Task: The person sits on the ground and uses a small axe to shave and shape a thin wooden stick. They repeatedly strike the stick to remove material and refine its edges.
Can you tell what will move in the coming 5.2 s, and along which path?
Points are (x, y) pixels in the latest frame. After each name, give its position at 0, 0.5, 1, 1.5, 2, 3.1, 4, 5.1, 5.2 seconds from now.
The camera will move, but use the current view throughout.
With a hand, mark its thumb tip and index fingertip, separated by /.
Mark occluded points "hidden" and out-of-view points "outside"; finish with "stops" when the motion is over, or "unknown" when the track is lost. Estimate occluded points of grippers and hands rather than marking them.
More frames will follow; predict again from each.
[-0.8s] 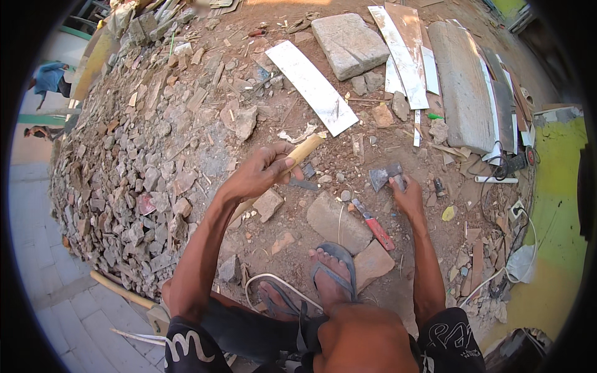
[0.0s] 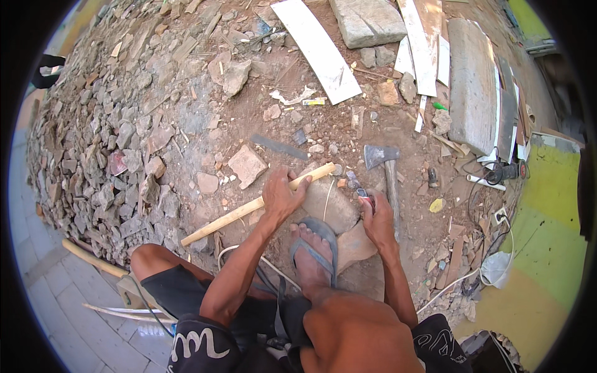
red utility knife: (367, 200) (332, 191) (328, 193) (330, 194) (329, 192) (323, 192) (328, 194) stops
left hand: (308, 179)/(293, 180) (311, 178)/(296, 184) (315, 180)/(300, 184) stops
right hand: (363, 200)/(368, 191) (333, 202)/(334, 184) (325, 201)/(327, 183) (329, 202)/(330, 183) (328, 205)/(326, 182) (326, 211)/(320, 178) (325, 218)/(326, 185) (330, 216)/(326, 182) (328, 211)/(323, 183)

